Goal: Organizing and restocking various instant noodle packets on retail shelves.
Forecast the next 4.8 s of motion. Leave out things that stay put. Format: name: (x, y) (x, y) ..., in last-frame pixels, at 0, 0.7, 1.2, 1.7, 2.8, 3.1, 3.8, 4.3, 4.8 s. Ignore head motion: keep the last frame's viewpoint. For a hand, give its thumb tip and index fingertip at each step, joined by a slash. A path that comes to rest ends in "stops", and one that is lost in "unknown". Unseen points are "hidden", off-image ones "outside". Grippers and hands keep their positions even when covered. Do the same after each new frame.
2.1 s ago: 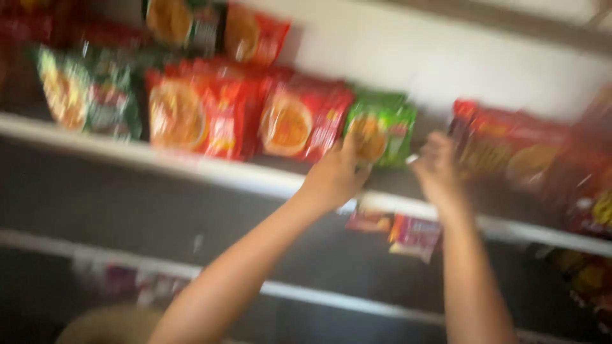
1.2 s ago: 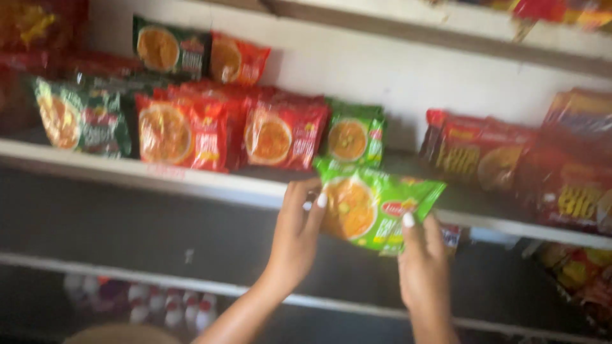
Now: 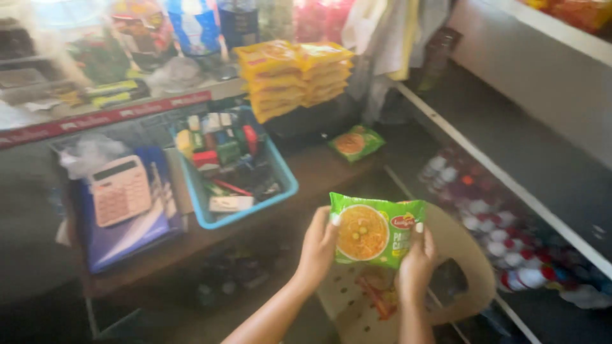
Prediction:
green noodle packet: (376, 232) (358, 159) (355, 139) (350, 137) (356, 142) stops
left hand: (338, 220)/(336, 211) (346, 157)/(336, 152) (353, 144)/(329, 144) (340, 142)/(323, 140) (463, 266)/(466, 254) outside outside outside unknown
right hand: (422, 227)/(413, 221) (377, 146)/(380, 136) (369, 121)/(363, 117) (372, 125)/(376, 114) (556, 339)/(566, 330) outside unknown

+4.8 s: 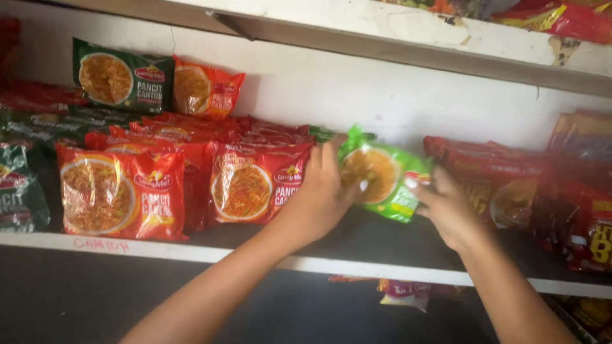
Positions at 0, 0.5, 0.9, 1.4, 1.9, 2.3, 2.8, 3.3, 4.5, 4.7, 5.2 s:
green noodle packet: (382, 178) (398, 314) outside hidden hidden outside outside outside outside stops
left hand: (357, 189)/(345, 138) (341, 327)/(318, 303) outside unknown
right hand: (409, 184)/(410, 170) (487, 333)/(453, 311) outside outside unknown

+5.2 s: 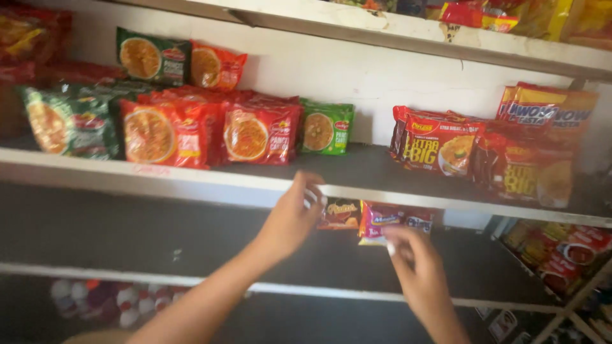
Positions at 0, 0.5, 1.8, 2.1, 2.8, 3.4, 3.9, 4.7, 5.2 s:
green noodle packet: (325, 131) (324, 132) (242, 281) outside outside outside outside outside outside
left hand: (321, 200)/(316, 182) (318, 143)/(318, 131) (180, 309)/(168, 303) outside outside outside outside outside outside
right hand: (390, 252)/(388, 233) (360, 136)/(365, 123) (271, 238)/(269, 235) outside outside outside outside outside outside

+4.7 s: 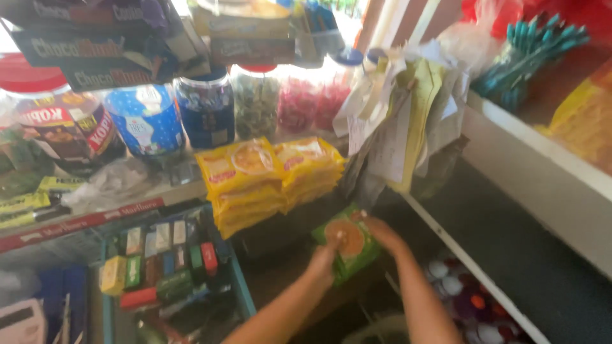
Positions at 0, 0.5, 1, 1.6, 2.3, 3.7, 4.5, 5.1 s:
left hand: (339, 232)/(344, 233) (401, 313)/(403, 302) outside unknown
right hand: (361, 212)/(352, 217) (431, 275)/(427, 270) outside unknown

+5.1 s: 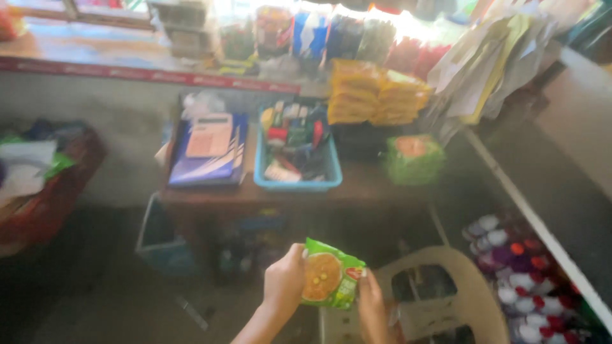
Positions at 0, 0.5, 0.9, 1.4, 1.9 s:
green noodle packet: (331, 276) (378, 199) (427, 138) (418, 140) (417, 136)
left hand: (302, 256)/(303, 250) (354, 176)/(356, 174) (398, 127)/(395, 132) (392, 139)/(390, 139) (385, 134)/(379, 134)
right hand: (365, 274)/(355, 268) (402, 216)/(397, 219) (467, 142)/(467, 144) (450, 137)/(450, 140) (464, 138)/(462, 144)

